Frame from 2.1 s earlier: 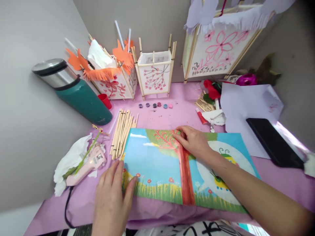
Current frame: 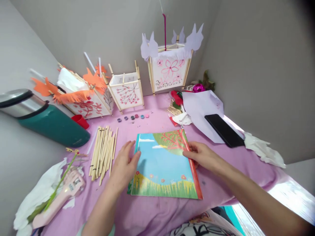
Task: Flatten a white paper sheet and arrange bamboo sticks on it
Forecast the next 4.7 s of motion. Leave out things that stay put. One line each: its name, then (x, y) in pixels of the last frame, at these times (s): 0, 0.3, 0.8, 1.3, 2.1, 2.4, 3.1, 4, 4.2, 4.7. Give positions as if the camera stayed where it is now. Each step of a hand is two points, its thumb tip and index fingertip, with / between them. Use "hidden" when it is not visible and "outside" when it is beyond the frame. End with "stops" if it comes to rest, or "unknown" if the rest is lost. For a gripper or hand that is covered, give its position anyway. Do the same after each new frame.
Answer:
colorful picture book: (163, 164) (164, 161) (164, 166) (165, 150) stops
white marker with pink band: (182, 109) (182, 109) (182, 109) (182, 109) (182, 109) (182, 109) (182, 109) (176, 101) (175, 98) (168, 96)
lavender paper sheet: (203, 110) (203, 110) (203, 110) (203, 110) (203, 110) (203, 110) (210, 99) (211, 101) (212, 101) (214, 102)
small stained crumpled tissue: (182, 119) (182, 119) (182, 119) (182, 119) (182, 119) (182, 119) (201, 112) (203, 112) stops
left hand: (139, 150)/(136, 141) (130, 147)/(127, 141) (134, 152)/(132, 140) (162, 149)/(156, 135) (162, 151)/(161, 138) (163, 151)/(161, 137) (160, 151)/(162, 136) (186, 105)/(181, 103) (184, 104)/(181, 100) (169, 99)/(168, 97)
right hand: (182, 151)/(180, 149) (180, 145)/(175, 140) (178, 147)/(180, 146) (161, 154)/(163, 135) (159, 157)/(159, 135) (177, 126)/(173, 118) (211, 110)/(205, 108) (216, 109)/(211, 106) (217, 108)/(212, 106) (220, 107)/(215, 106)

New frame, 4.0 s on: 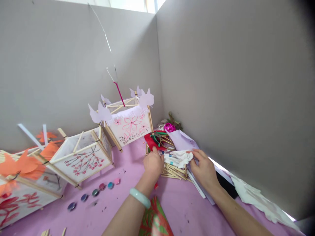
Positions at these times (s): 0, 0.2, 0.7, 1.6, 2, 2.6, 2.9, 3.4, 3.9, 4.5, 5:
white marker with brown band: (196, 184) (196, 184) (196, 184) (196, 184) (196, 184) (203, 197) (150, 165) (127, 191) (126, 222) (126, 229) outside
white marker cap: hidden hidden hidden hidden hidden hidden hidden (139, 213) (134, 214) (128, 215) (133, 217)
white marker with pink band: (150, 151) (149, 147) (142, 144) (142, 151) stops
lavender paper sheet: (185, 143) (185, 143) (187, 144) (188, 146) (187, 144) (184, 143) (182, 152) stops
small stained crumpled tissue: (181, 158) (181, 158) (184, 158) (186, 156) (187, 151) (181, 152) (166, 165) stops
left hand: (161, 155)/(156, 151) (159, 152)/(155, 146) (143, 148)/(142, 144) (159, 151)/(162, 151) (187, 171)/(184, 173) (198, 188)/(201, 190) (153, 173)/(155, 166) (125, 188)/(128, 182) (112, 232)/(114, 208) outside outside
right hand: (193, 157)/(187, 152) (193, 156)/(187, 152) (195, 154)/(190, 151) (196, 155)/(190, 152) (194, 152)/(194, 159) (190, 155)/(187, 153) (173, 178)/(168, 161) (154, 196)/(149, 194) (133, 229)/outside (125, 215)/(122, 216) (131, 201)/(136, 212)

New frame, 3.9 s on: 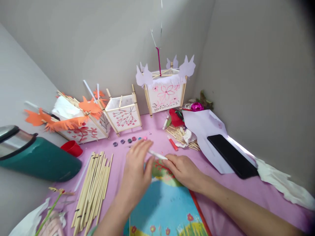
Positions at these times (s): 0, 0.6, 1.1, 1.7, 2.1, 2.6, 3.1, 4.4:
white marker with brown band: (157, 155) (156, 160) (158, 166) (150, 162) (147, 173) (153, 180) (182, 153) (187, 175)
white marker cap: (165, 152) (159, 153) (161, 156) (160, 153) (150, 171) (157, 181) hidden hidden
left hand: (151, 155)/(152, 144) (155, 167)/(157, 175) (161, 166)/(162, 180) (152, 161)/(159, 166) (142, 160)/(156, 163) (148, 163)/(164, 182) (150, 163)/(150, 171) (145, 171)/(137, 163)
right hand: (164, 160)/(168, 170) (159, 151)/(154, 153) (161, 146)/(163, 155) (159, 153)/(159, 153) (155, 170)/(147, 168) (156, 168)/(152, 171) (170, 150)/(169, 151) (181, 176)/(181, 169)

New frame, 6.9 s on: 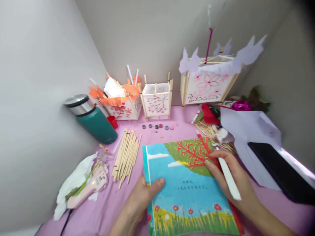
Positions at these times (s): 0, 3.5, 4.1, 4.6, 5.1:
white marker with brown band: (228, 177) (196, 157) (204, 154) (195, 152) (192, 152)
white marker cap: hidden (77, 197) (173, 165) (175, 163) (178, 162)
left hand: (164, 179)/(167, 175) (105, 187)/(99, 164) (172, 174)/(172, 142) (178, 163)/(177, 149) (180, 165)/(182, 170)
right hand: (206, 161)/(210, 158) (183, 158)/(183, 160) (189, 155)/(188, 160) (183, 154)/(183, 161) (184, 152)/(183, 155)

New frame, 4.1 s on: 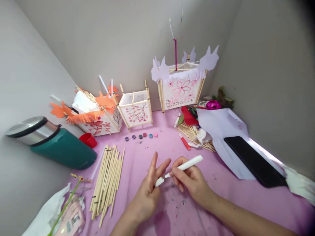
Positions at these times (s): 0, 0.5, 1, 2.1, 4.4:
white marker with brown band: (186, 165) (178, 164) (176, 163) (176, 164) (179, 130)
white marker cap: (159, 182) (161, 178) (165, 176) (167, 178) hidden
left hand: (159, 192)/(156, 155) (164, 178)/(162, 161) (167, 179)/(170, 183) (167, 179)/(171, 184) (177, 177)/(171, 149)
right hand: (173, 167)/(174, 173) (167, 168)/(169, 174) (168, 164)/(168, 167) (167, 161)/(170, 173) (168, 161)/(155, 147)

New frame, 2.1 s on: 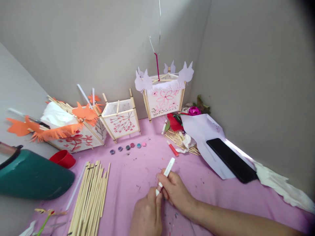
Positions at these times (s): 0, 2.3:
white marker with brown band: (165, 175) (165, 141)
left hand: (158, 193)/(162, 198) (167, 191)/(160, 160)
right hand: (157, 173)/(160, 185) (156, 175)/(142, 160)

